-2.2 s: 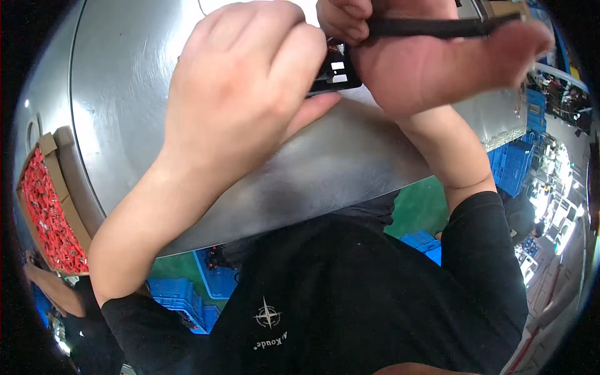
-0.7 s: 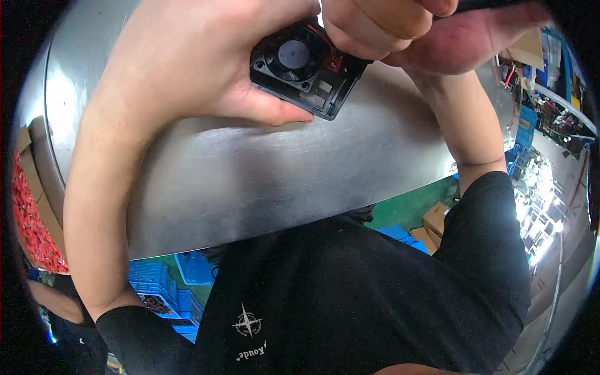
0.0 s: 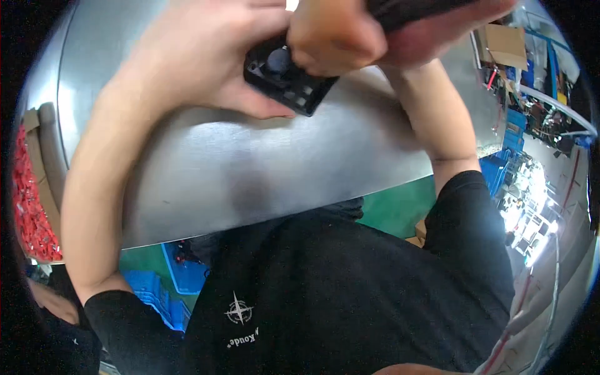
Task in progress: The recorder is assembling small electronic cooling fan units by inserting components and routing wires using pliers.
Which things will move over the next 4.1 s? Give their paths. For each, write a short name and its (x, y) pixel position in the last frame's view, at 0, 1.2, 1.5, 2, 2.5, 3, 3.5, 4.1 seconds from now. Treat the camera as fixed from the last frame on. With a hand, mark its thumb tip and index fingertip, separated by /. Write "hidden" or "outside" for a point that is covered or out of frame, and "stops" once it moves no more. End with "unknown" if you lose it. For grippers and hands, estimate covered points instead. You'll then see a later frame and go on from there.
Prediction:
black-handled cutting pliers: (403, 11) (396, 97) (439, 70) (411, 82) (468, 56) (310, 51) (363, 46) (471, 67)
black dual-fan unit with wires: (272, 60) (287, 68) (286, 68) (280, 70) (312, 118) (291, 75) (316, 57) (326, 38)
left hand: (280, 104)/(271, 38) (293, 103)/(280, 40) (297, 102)/(289, 29) (290, 103)/(287, 28) (289, 104)/(342, 91) (290, 107)/(263, 23) (289, 88)/(285, 26) (308, 66)/(287, 6)
right hand: (517, 9)/(325, 31) (382, 134)/(344, 38) (508, 138)/(514, 111) (510, 155)/(409, 35) (543, 104)/(480, 8) (290, 54)/(305, 22) (334, 44)/(369, 29) (588, 154)/outside

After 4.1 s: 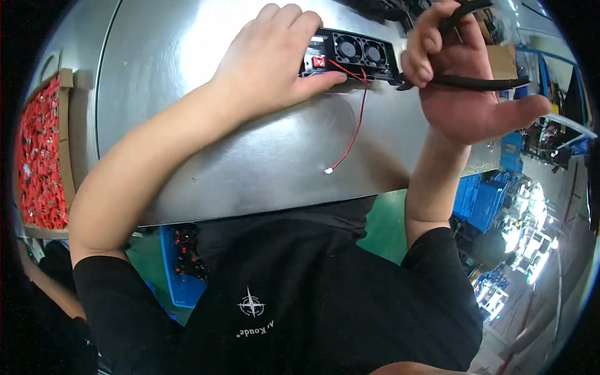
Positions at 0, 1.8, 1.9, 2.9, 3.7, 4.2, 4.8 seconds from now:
black-handled cutting pliers: (455, 66) (405, 0) (403, 1) (387, 35) (365, 69) (368, 42) (405, 19)
black dual-fan unit with wires: (349, 54) (338, 71) (337, 70) (338, 65) (314, 71) (329, 65) (346, 59)
left hand: (333, 77)/(320, 26) (329, 84)/(300, 45) (328, 85)/(300, 47) (324, 86)/(310, 40) (321, 86)/(287, 52) (323, 87)/(301, 49) (321, 79)/(319, 27)
right hand: (548, 103)/(434, 8) outside/(366, 22) outside/(369, 25) (512, 66)/outside (468, 201)/(337, 52) (510, 100)/(356, 4) (454, 14)/outside

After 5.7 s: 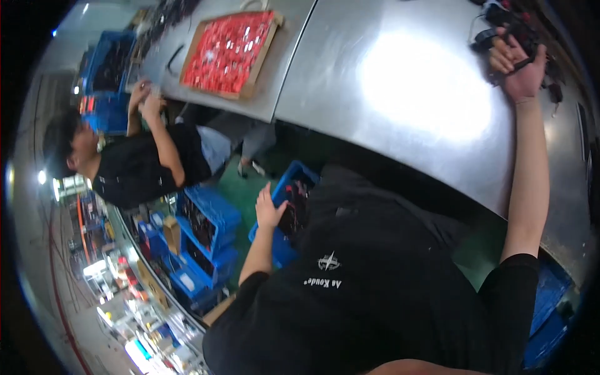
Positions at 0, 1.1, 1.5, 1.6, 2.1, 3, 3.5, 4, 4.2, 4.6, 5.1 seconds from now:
black-handled cutting pliers: (517, 58) (497, 65) (494, 62) (497, 65) (491, 54) (493, 52) (469, 38) (483, 37) (478, 40) (504, 68) (505, 83)
black dual-fan unit with wires: hidden outside outside outside outside hidden hidden hidden outside (438, 77) (427, 72)
left hand: (284, 200)/(269, 181) (249, 6)/(244, 3) (234, 5)/(238, 1) outside outside outside (437, 38)/(444, 26) (465, 36)/(474, 26) (315, 8)/outside (409, 94)/(422, 57) (259, 28)/(255, 19)
right hand: (539, 43)/(497, 30) (516, 32)/(468, 30) (518, 32)/(468, 26) (519, 34)/(470, 27) (514, 30)/(462, 26) (488, 4)/(442, 12) outside/(429, 9) outside/(440, 9) (482, 7)/outside (515, 26)/(471, 31) (495, 86)/(508, 65)

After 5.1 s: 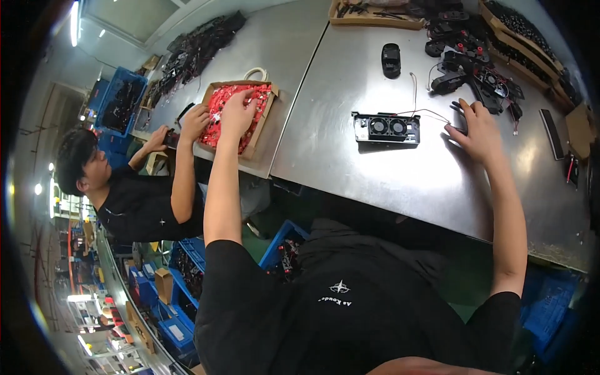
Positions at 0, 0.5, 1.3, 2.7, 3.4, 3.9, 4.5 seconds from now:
black-handled cutting pliers: (459, 120) (478, 133) stops
black dual-fan unit with wires: (387, 128) (387, 128) (390, 133) (400, 115) (400, 135) (400, 131) (396, 139)
red socket with metal terminals: hidden (255, 76) (440, 99) (421, 112) (419, 124) (420, 121) (416, 133)
left hand: (255, 99)/(252, 91) (265, 74)/(257, 71) (398, 151)/(412, 103) (404, 125)/(406, 95) (413, 159)/(419, 102) (409, 147)/(415, 104) (401, 153)/(418, 122)
right hand: (451, 126)/(462, 103) (416, 130)/(413, 97) (438, 102)/(441, 94) (425, 112)/(424, 127) (429, 120)/(410, 121) (433, 116)/(426, 117) (441, 96)/(430, 110)

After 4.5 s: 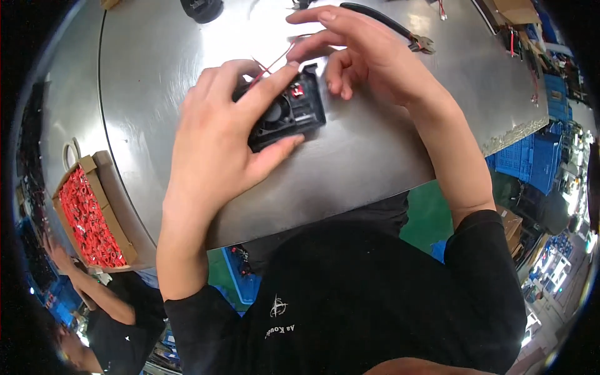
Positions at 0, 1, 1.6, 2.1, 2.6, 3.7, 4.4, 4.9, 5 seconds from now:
black dual-fan unit with wires: (268, 114) (264, 116) (255, 125) (287, 107) (301, 77) hidden (252, 104) (253, 107) (256, 103)
red socket with metal terminals: (297, 90) (300, 97) hidden hidden hidden hidden (282, 85) stops
small red retaining clip: hidden hidden hidden hidden hidden hidden (323, 31) (307, 50) (302, 56)
left hand: (288, 135)/(291, 69) (290, 139)/(269, 76) (316, 145)/(322, 56) (306, 130)/(289, 53) (350, 103)/(312, 55) (293, 97)/(278, 49) (288, 127)/(258, 70) stops
right hand: (324, 5)/(304, 33) (312, 131)/(291, 71) (310, 138)/(284, 80) (327, 122)/(304, 66) (336, 30)/outside (66, 219)/(61, 219) (347, 22)/(343, 11) (328, 42)/(326, 33) (326, 38)/(324, 29)

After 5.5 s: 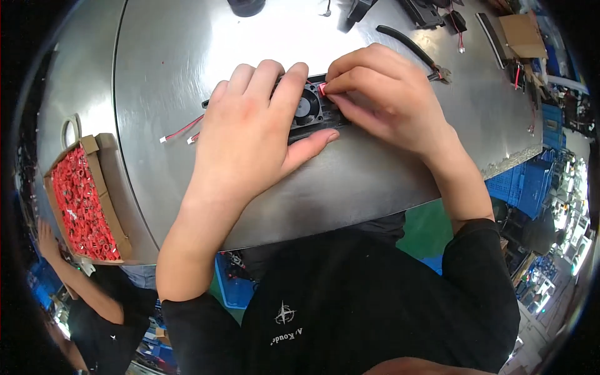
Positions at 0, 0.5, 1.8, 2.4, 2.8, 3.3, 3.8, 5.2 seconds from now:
black-handled cutting pliers: (419, 58) (419, 58) (419, 58) (436, 32) (384, 30) (382, 27) (390, 21) (383, 25)
black dual-fan unit with wires: (294, 108) (297, 107) (290, 103) (295, 98) (300, 94) stops
small red retaining clip: (322, 89) (321, 90) (322, 88) (326, 83) (321, 76) (323, 78) hidden hidden
left hand: (321, 131)/(300, 68) (322, 132)/(305, 66) (321, 132)/(299, 71) (326, 122)/(303, 69) (322, 114)/(298, 67) (311, 119)/(296, 65) (326, 118)/(307, 59) (318, 124)/(302, 64)
right hand: (342, 98)/(336, 89) (358, 108)/(334, 89) (400, 36)/(402, 59) (497, 37)/outside (512, 39)/outside (511, 44)/outside (503, 13)/outside (492, 8)/outside

